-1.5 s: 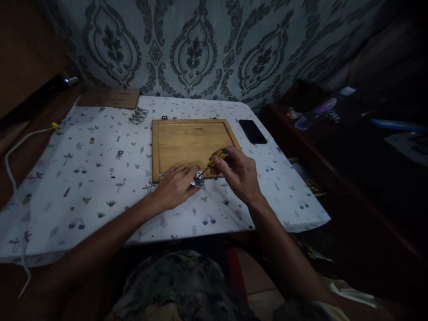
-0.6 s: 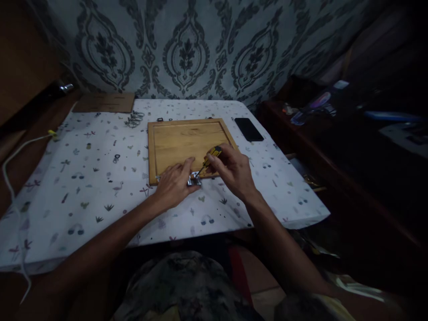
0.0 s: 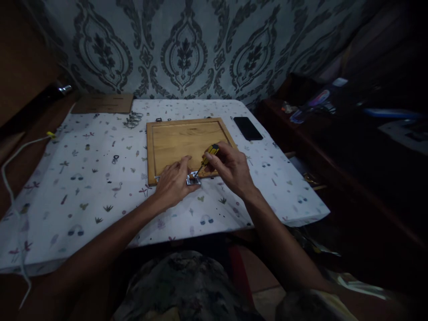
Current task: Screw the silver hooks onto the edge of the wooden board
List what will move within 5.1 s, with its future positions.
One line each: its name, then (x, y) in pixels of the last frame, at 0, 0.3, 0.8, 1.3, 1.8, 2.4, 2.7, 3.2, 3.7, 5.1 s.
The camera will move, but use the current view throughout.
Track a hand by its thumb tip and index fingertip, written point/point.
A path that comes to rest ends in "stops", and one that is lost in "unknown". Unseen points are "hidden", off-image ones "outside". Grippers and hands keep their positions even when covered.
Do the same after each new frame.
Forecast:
right hand: (203, 153)/(210, 162) (202, 154)/(210, 162) (200, 155)/(209, 162) (209, 148)/(214, 157) (201, 151)/(208, 159) (199, 152)/(211, 159) (199, 151)/(212, 159) (211, 150)/(217, 158) (209, 154)/(216, 163) (199, 155)/(214, 164)

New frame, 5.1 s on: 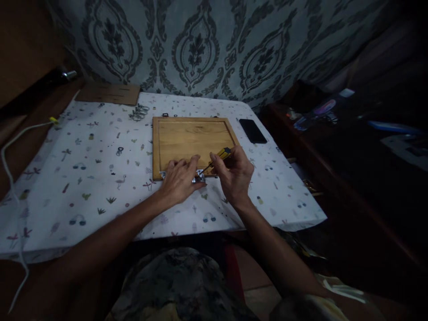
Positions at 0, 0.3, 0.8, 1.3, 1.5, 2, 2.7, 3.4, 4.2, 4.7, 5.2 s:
yellow and black screwdriver: (217, 160) (216, 160) (218, 159) (216, 159) (215, 157) (215, 158) (222, 160) (217, 160) (215, 160) (215, 158) (225, 155)
right hand: (210, 153)/(223, 163) (210, 154)/(218, 159) (216, 150)/(220, 157) (206, 151)/(219, 153) (214, 151)/(212, 143) (211, 151)/(215, 151) (226, 151)/(227, 151) (213, 154)/(222, 157) (208, 156)/(220, 157) (207, 156)/(218, 155) (228, 146)/(229, 147)

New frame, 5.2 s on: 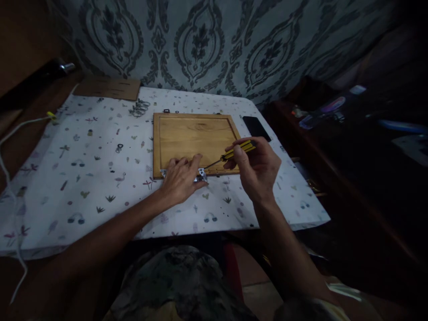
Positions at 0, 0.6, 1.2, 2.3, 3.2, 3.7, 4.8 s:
yellow and black screwdriver: (229, 154) (223, 158) (218, 158) (218, 158) (254, 172) (247, 164) (223, 157)
left hand: (205, 182)/(201, 157) (205, 182)/(202, 158) (205, 182)/(201, 158) (206, 181)/(202, 158) (174, 158)/(178, 153) (204, 184)/(198, 166) (204, 182)/(196, 171)
right hand: (233, 145)/(233, 145) (223, 151)/(225, 151) (214, 152)/(218, 153) (211, 153)/(218, 155) (264, 164)/(262, 166) (256, 158)/(252, 159) (216, 152)/(225, 157)

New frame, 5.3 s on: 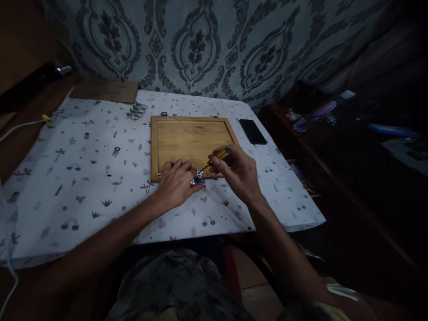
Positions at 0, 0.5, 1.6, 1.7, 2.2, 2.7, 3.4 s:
yellow and black screwdriver: (215, 160) (216, 159) (215, 159) (227, 154) (230, 164) (247, 183) (254, 194)
left hand: (202, 186)/(194, 175) (203, 186)/(194, 177) (202, 185)/(195, 176) (202, 186)/(194, 177) (202, 186)/(195, 175) (162, 163)/(166, 161) (146, 176)/(148, 174)
right hand: (209, 159)/(213, 156) (208, 155)/(214, 157) (205, 156)/(213, 160) (225, 145)/(229, 151) (228, 157)/(230, 162) (249, 174)/(248, 178) (264, 190)/(257, 193)

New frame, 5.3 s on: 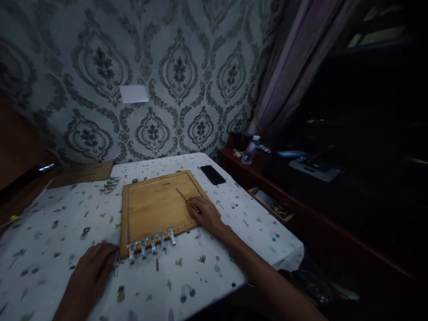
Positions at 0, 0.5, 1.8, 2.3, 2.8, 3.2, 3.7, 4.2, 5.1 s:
silver metal hook: hidden hidden hidden hidden hidden (115, 192) (144, 222) (153, 291) outside
right hand: (191, 207)/(187, 205) (183, 215)/(180, 215) (186, 212)/(183, 211) (185, 211)/(183, 211) (185, 211)/(183, 211) (186, 212)/(183, 211) (169, 237)/(166, 228) (161, 292)/(159, 292) outside

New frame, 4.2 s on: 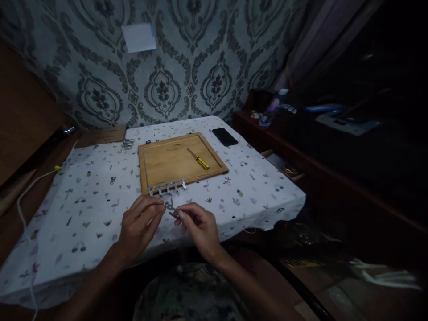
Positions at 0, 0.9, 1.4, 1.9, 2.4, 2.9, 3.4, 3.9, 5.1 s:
silver metal hook: (172, 210) (162, 268) (165, 270) (170, 258) (195, 182) (193, 180) stops
left hand: (163, 208)/(168, 212) (156, 259)/(159, 255) (164, 262)/(163, 255) (168, 248)/(167, 243) (153, 189)/(156, 189) (148, 179)/(152, 180) (188, 191)/(188, 176) (192, 191)/(189, 181) (190, 190)/(189, 180)
right hand: (178, 210)/(176, 212) (162, 289)/(160, 265) (168, 293)/(165, 282) (177, 269)/(175, 274) (195, 184)/(197, 188) (192, 181)/(196, 188) (192, 184)/(192, 189) stops

